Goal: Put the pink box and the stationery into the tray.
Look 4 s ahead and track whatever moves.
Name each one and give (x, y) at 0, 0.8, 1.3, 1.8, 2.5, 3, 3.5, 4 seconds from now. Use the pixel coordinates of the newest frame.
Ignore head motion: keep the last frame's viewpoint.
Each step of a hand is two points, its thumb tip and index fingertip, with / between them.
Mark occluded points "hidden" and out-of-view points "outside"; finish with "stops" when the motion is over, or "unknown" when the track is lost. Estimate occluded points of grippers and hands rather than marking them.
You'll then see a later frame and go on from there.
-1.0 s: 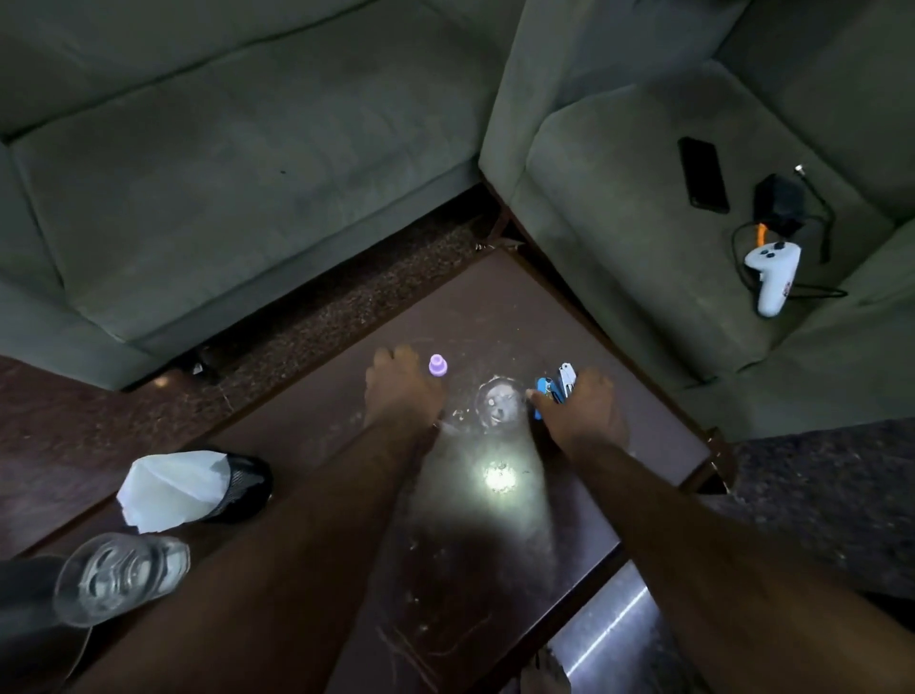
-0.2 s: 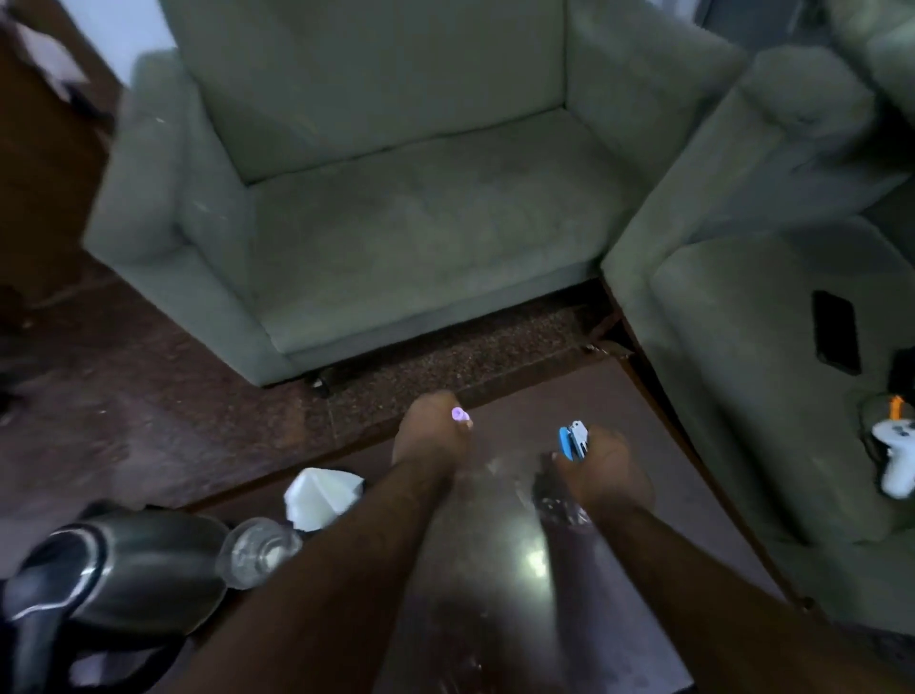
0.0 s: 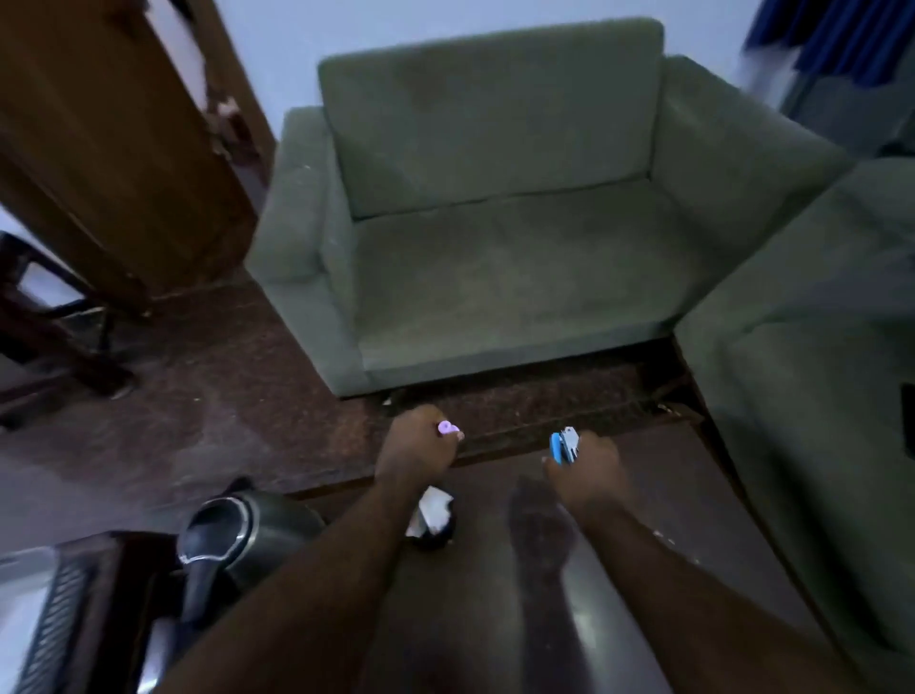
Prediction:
bunch of pens: (563, 446) outside outside outside outside stops
small bottle with purple cap: (448, 429) outside outside outside outside outside outside outside
left hand: (455, 430)/(443, 438) outside outside outside outside outside outside outside
right hand: (545, 461)/(571, 457) outside outside outside outside outside outside outside

